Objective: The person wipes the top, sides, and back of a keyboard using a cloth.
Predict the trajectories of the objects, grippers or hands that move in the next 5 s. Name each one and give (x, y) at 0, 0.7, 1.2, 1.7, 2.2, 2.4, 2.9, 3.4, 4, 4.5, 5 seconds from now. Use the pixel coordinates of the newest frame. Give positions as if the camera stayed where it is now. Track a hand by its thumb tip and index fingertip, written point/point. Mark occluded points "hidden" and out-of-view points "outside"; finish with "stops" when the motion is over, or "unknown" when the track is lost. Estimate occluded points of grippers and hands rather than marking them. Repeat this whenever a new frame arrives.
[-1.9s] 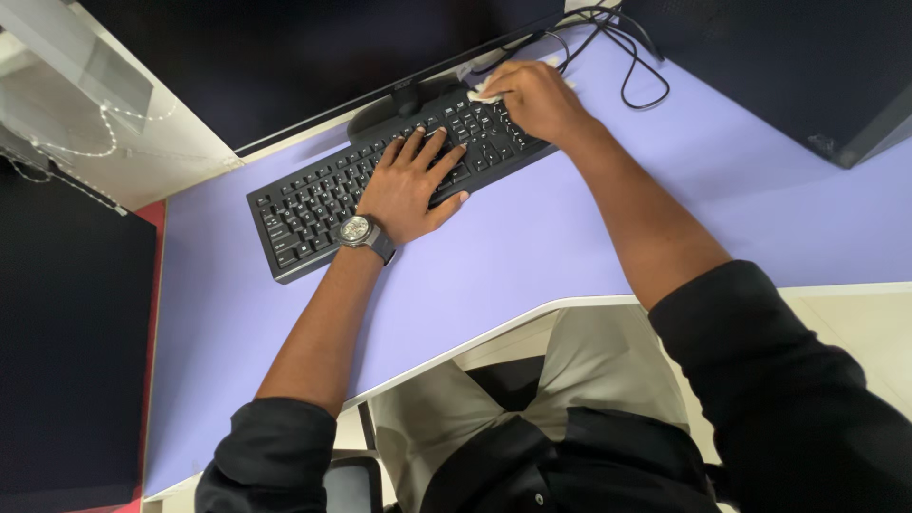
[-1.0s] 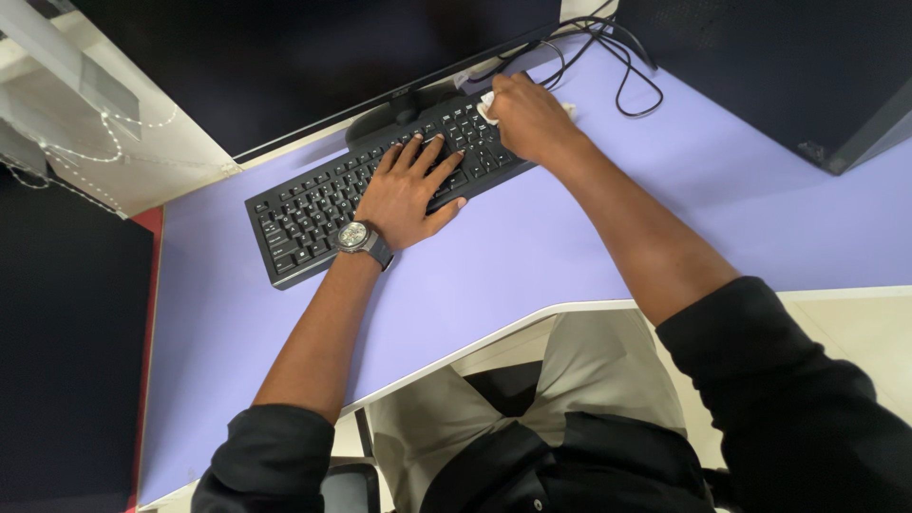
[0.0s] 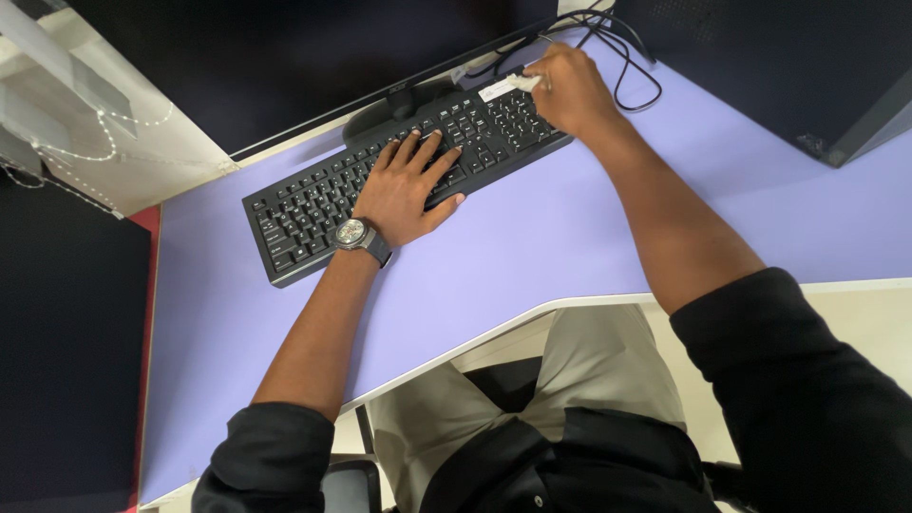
white cloth: (526, 83) (499, 93) (502, 86) (492, 94) (504, 95) (497, 94) (533, 69) (519, 91) (508, 87) (512, 89) (531, 85)
right hand: (543, 85)/(526, 70) (511, 102)/(496, 95) (510, 97)/(496, 83) (509, 107)/(493, 98) (518, 99)/(499, 97) (510, 101)/(498, 102) (545, 69)/(535, 64) (528, 102)/(511, 94) (520, 97)/(506, 90) (518, 102)/(508, 97) (536, 92)/(523, 86)

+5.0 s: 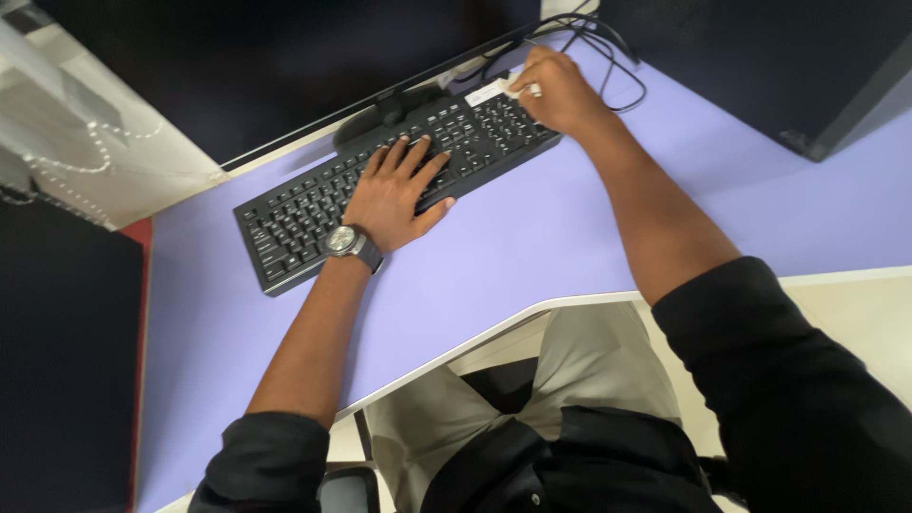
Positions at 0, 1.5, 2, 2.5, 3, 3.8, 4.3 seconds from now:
white cloth: (517, 87) (517, 86) (515, 86) (515, 100) (515, 99) (540, 124) (538, 123)
right hand: (523, 94)/(509, 88) (529, 95)/(514, 91) (525, 95)/(511, 93) (531, 101)/(517, 103) (533, 100)/(517, 104) (544, 114)/(534, 116) (527, 108)/(515, 103)

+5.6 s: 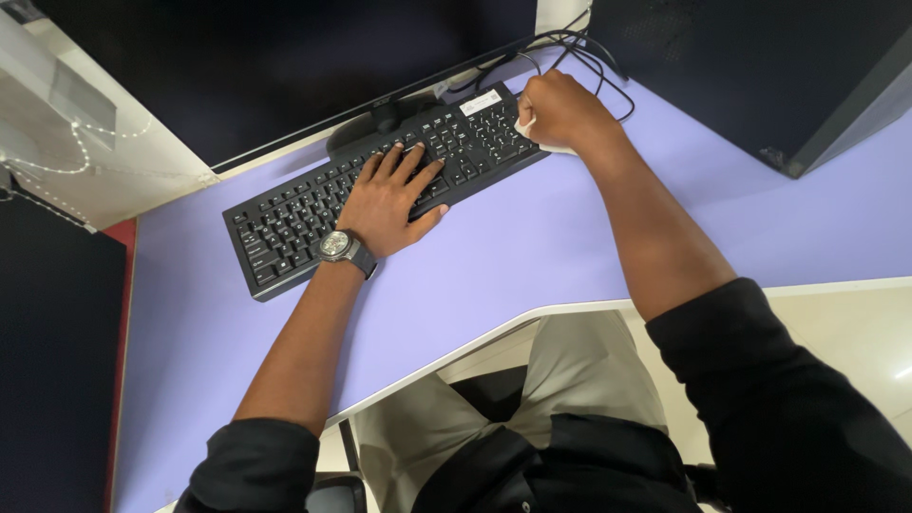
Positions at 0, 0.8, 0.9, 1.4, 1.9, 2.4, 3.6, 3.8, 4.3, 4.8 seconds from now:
white cloth: (537, 138) (527, 143) (534, 147) (530, 146) (535, 149) (526, 147) (510, 145) (502, 144) (492, 124) (528, 158)
right hand: (535, 125)/(531, 128) (504, 124)/(497, 114) (510, 126)/(498, 116) (506, 119)/(499, 114) (511, 127)/(501, 116) (503, 130)/(489, 117) (489, 128)/(478, 119) (491, 137)/(473, 129) (488, 128)/(477, 123) (503, 139)/(490, 133)

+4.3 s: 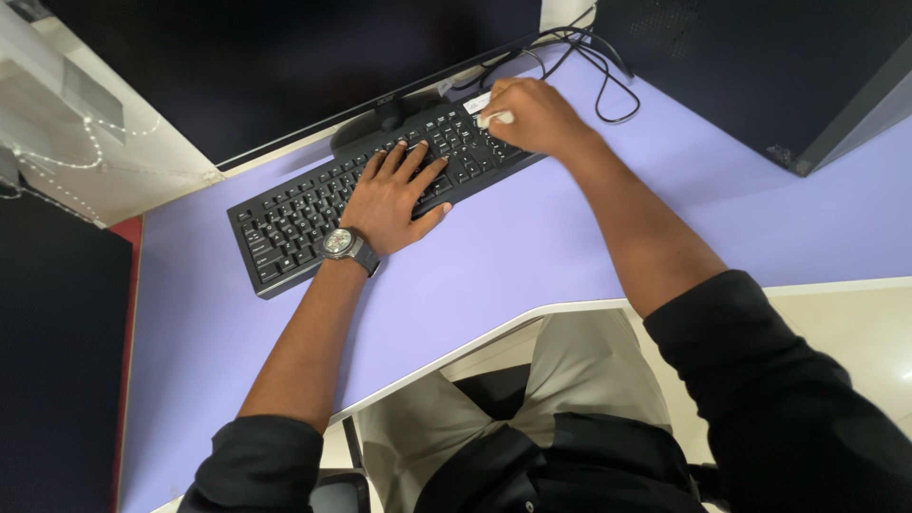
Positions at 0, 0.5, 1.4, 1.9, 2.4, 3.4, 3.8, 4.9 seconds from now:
white cloth: (494, 120) (531, 154) (521, 151) (533, 147) (534, 150) (551, 139) (548, 137) (549, 147)
right hand: (490, 123)/(480, 118) (506, 135)/(493, 128) (499, 138)/(485, 133) (505, 135)/(494, 127) (504, 133)/(491, 127) (525, 121)/(512, 112) (523, 125)/(511, 119) (521, 123)/(518, 121)

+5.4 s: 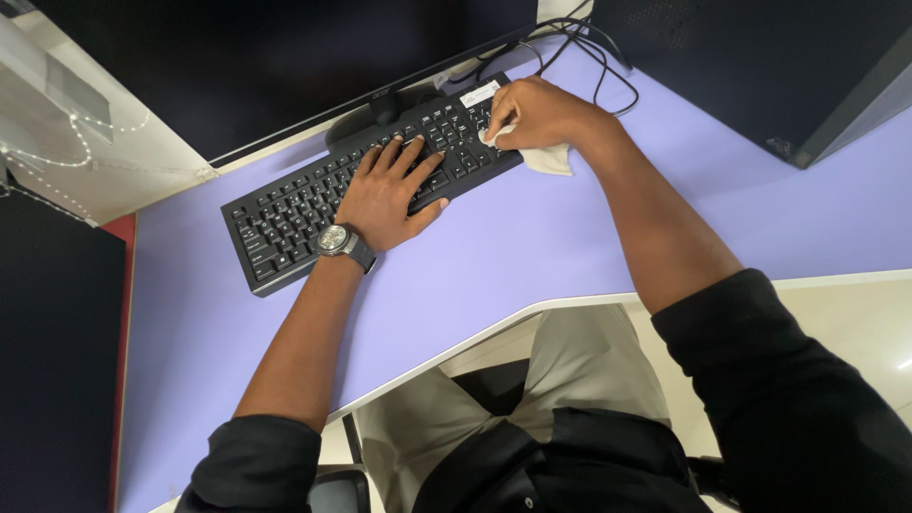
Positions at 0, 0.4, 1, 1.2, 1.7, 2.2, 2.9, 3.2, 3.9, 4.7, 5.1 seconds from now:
white cloth: (537, 154) (535, 153) (536, 150) (538, 161) (545, 143) (548, 148) (545, 150) (549, 146) (561, 138) (556, 144) (558, 149)
right hand: (501, 146)/(487, 139) (503, 142)/(486, 138) (506, 135)/(492, 129) (507, 141)/(500, 136) (509, 129)/(500, 122) (514, 133)/(502, 128) (508, 135)/(497, 131) (512, 130)/(503, 123) (530, 122)/(518, 112) (523, 128)/(512, 117) (529, 129)/(523, 122)

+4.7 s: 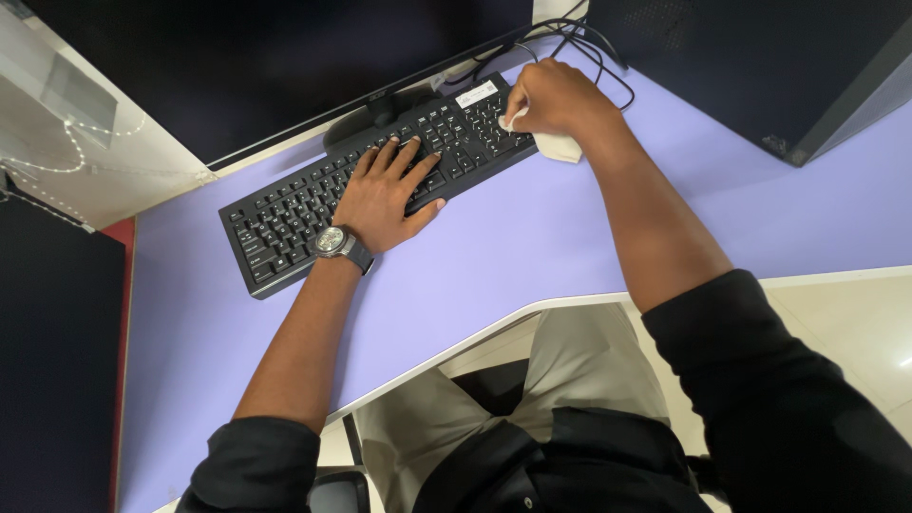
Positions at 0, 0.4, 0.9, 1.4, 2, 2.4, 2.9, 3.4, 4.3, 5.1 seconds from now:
white cloth: (553, 144) (554, 149) (555, 148) (555, 154) (545, 165) (531, 168) (532, 160) (535, 165) (523, 175) (542, 152)
right hand: (519, 128)/(509, 118) (526, 129)/(519, 123) (521, 137)/(514, 128) (522, 133)/(514, 124) (516, 142)/(516, 139) (497, 155)/(489, 146) (499, 155)/(484, 153) (499, 164)/(491, 157) (491, 151)/(489, 147) (512, 139)/(497, 133)

